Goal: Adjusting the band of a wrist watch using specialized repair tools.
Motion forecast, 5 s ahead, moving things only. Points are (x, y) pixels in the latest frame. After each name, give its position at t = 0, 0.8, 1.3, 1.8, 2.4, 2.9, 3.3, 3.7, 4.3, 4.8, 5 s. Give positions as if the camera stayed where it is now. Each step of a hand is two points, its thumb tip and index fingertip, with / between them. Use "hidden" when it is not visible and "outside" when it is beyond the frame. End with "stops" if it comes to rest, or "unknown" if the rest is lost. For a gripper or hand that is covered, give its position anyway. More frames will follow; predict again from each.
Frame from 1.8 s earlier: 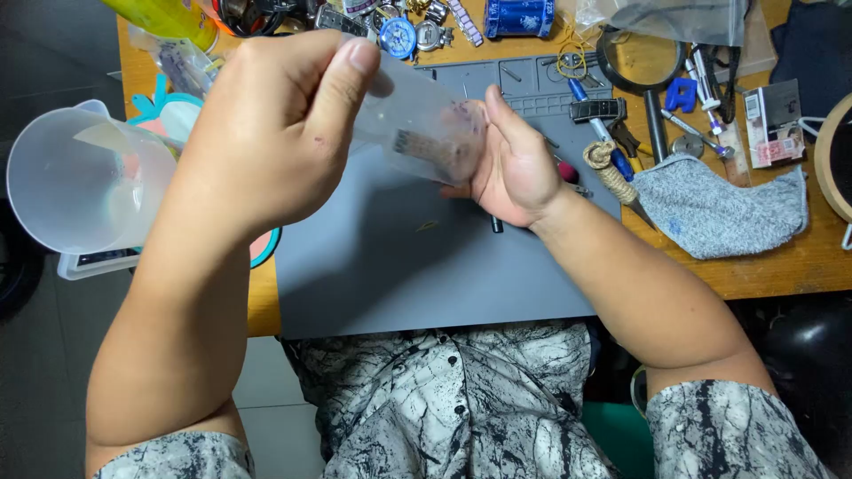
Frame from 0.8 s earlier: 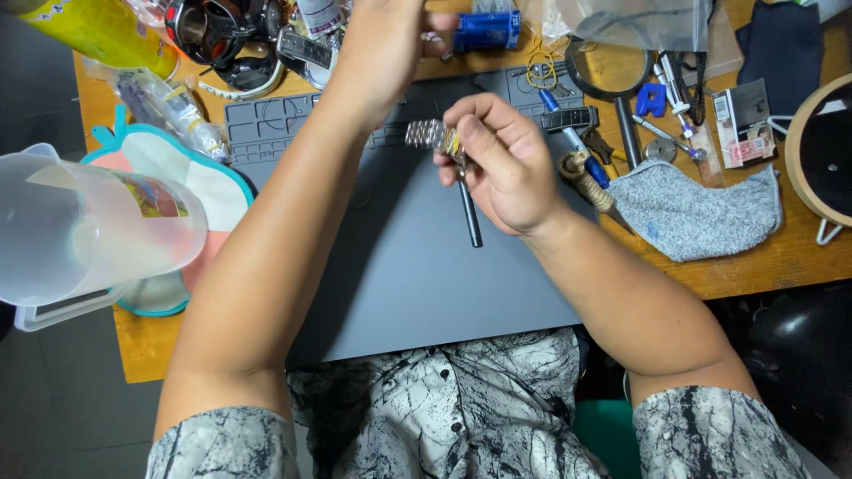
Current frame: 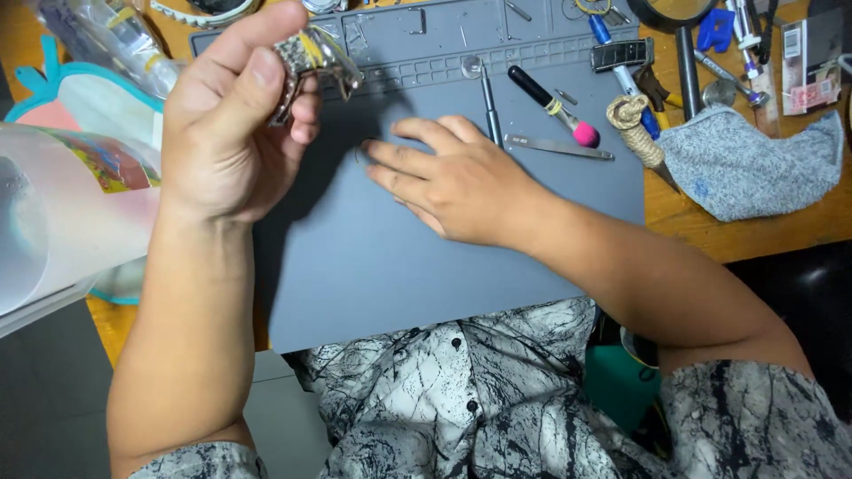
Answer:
steel wristwatch with yellow rubber band: (314, 64) (315, 57) (346, 68) (387, 92) (397, 107) (375, 105) (384, 109) (400, 112) (397, 125) stops
left hand: (268, 62)/(292, 18) (289, 60)/(292, 20) (321, 88)/(316, 25) (346, 99)/(370, 57) (386, 131)/(385, 126) (380, 127)/(386, 156) (399, 134)/(384, 137) (399, 135)/(395, 99) (394, 133)/(400, 102) (392, 130)/(401, 113) (389, 125)/(398, 107)
right hand: (401, 193)/(366, 162) (391, 180)/(367, 159) (488, 84)/(471, 74) (423, 123)/(402, 66) (430, 132)/(430, 67) (431, 152)/(410, 60) (424, 158)/(410, 84) (423, 147)/(404, 90) (427, 120)/(422, 108) (437, 125)/(431, 116) (438, 126)/(431, 118)

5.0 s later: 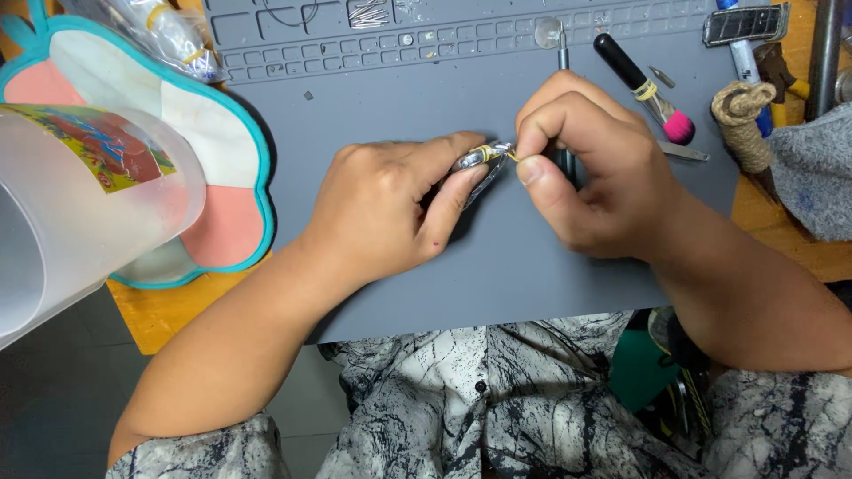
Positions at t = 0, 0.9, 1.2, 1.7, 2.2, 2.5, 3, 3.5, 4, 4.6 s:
steel wristwatch with yellow rubber band: (479, 162) (467, 159) (462, 160) (467, 162) (455, 149) (465, 151) (480, 143) (478, 143) (472, 139) (460, 138)
left hand: (470, 166)/(485, 143) (457, 157)/(462, 183) (453, 152)/(465, 176) (452, 135)/(465, 169) (445, 134)/(466, 159) (453, 142)/(468, 162) (460, 156)/(471, 105) (457, 159)/(479, 102) (450, 150)/(471, 94) (448, 138)/(463, 89)
right hand: (530, 168)/(526, 162) (519, 160)/(520, 159) (537, 137)/(544, 135) (530, 156)/(532, 153) (509, 167)/(508, 149) (516, 180)/(503, 185) (520, 192)/(514, 170) (504, 203)/(493, 170) (519, 197)/(498, 159) (495, 191)/(497, 170)

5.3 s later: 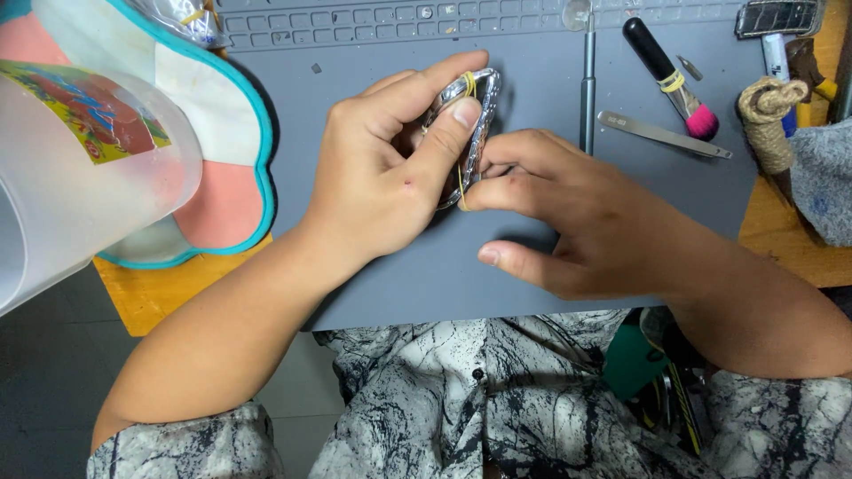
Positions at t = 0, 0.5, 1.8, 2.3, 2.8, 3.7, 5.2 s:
steel wristwatch with yellow rubber band: (470, 122) (469, 118) (493, 132) (475, 125) (472, 131) (512, 143) (507, 133)
knife with twine-wrapped handle: (768, 132) (768, 132) (720, 135) (738, 94) (727, 101) (694, 121) (676, 132)
left hand: (466, 115)/(483, 64) (460, 111)/(467, 55) (484, 140)/(483, 96) (469, 203)/(443, 171) (471, 188)/(442, 161) (472, 152)/(483, 140) (472, 151)/(463, 147)
right hand: (493, 258)/(472, 214) (495, 222)/(485, 166) (737, 125)/(774, 85) (739, 110)/(757, 78) unknown

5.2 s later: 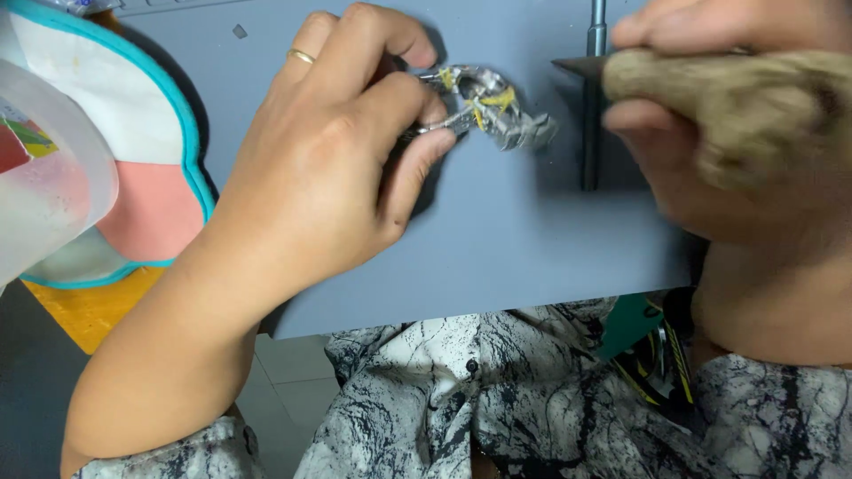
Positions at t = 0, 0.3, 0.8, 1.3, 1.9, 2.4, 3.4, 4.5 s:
steel wristwatch with yellow rubber band: (482, 104) (479, 104) (466, 98) (469, 159) (466, 179) (450, 164) (456, 186) (472, 125)
knife with twine-wrapped handle: (706, 90) (675, 51) (684, 48) (667, 39) (647, 50) (642, 55) (636, 59) (705, 40)
left hand: (440, 128)/(426, 126) (409, 98)/(419, 128) (396, 91)/(413, 151) (396, 137)/(432, 174) (389, 144)/(424, 206) (378, 117)/(412, 199) (391, 164)/(398, 220) (438, 161)/(420, 144)
right hand: (589, 105)/(652, 27) (574, 76)/(612, 13) (589, 65)/outside (591, 62)/outside (574, 80)/(594, 22) (562, 88)/(589, 31) (550, 86)/(587, 34) (597, 58)/outside

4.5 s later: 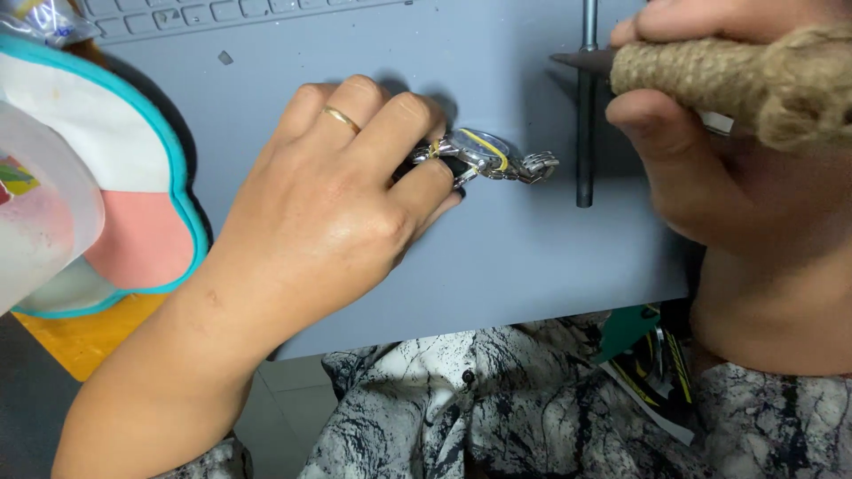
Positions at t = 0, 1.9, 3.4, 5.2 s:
steel wristwatch with yellow rubber band: (482, 154) (481, 161) (462, 154) (468, 151)
left hand: (448, 189)/(430, 174) (435, 176)/(425, 173) (425, 176)/(410, 176) (425, 166)/(420, 163)
right hand: (609, 89)/(654, 31) (642, 66)/(695, 7) outside (629, 292)/outside

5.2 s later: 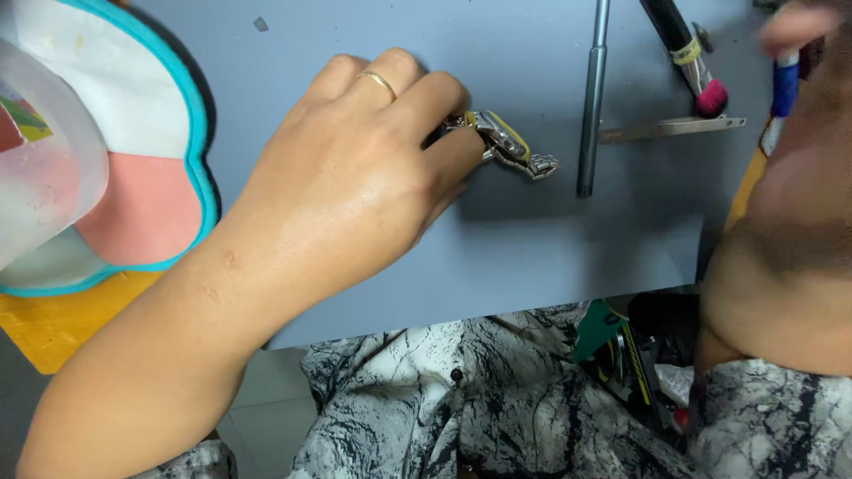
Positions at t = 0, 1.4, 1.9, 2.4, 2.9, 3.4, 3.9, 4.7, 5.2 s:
steel wristwatch with yellow rubber band: (502, 140) (505, 130) (506, 132) (512, 126) (507, 131) (506, 130) (510, 125) (559, 114) (584, 88)
knife with twine-wrapped handle: hidden (679, 194) (683, 235) (686, 196) (675, 198) (658, 209) (660, 204) (705, 167) (847, 125)
left hand: (457, 152)/(453, 149) (473, 165)/(463, 141) (474, 161)/(459, 142) (460, 152)/(474, 139) (469, 145)/(464, 144) (470, 142)/(465, 141) (473, 144)/(467, 143) (484, 163)/(541, 122) (515, 140)/(548, 82)
right hand: (633, 288)/(781, 16) (579, 209)/(613, 151) (583, 247)/(617, 185) (586, 211)/(618, 153) (566, 215)/(609, 154) (555, 225)/(586, 166) (558, 220)/(595, 156) (597, 192)/(645, 130) (721, 152)/(797, 84)

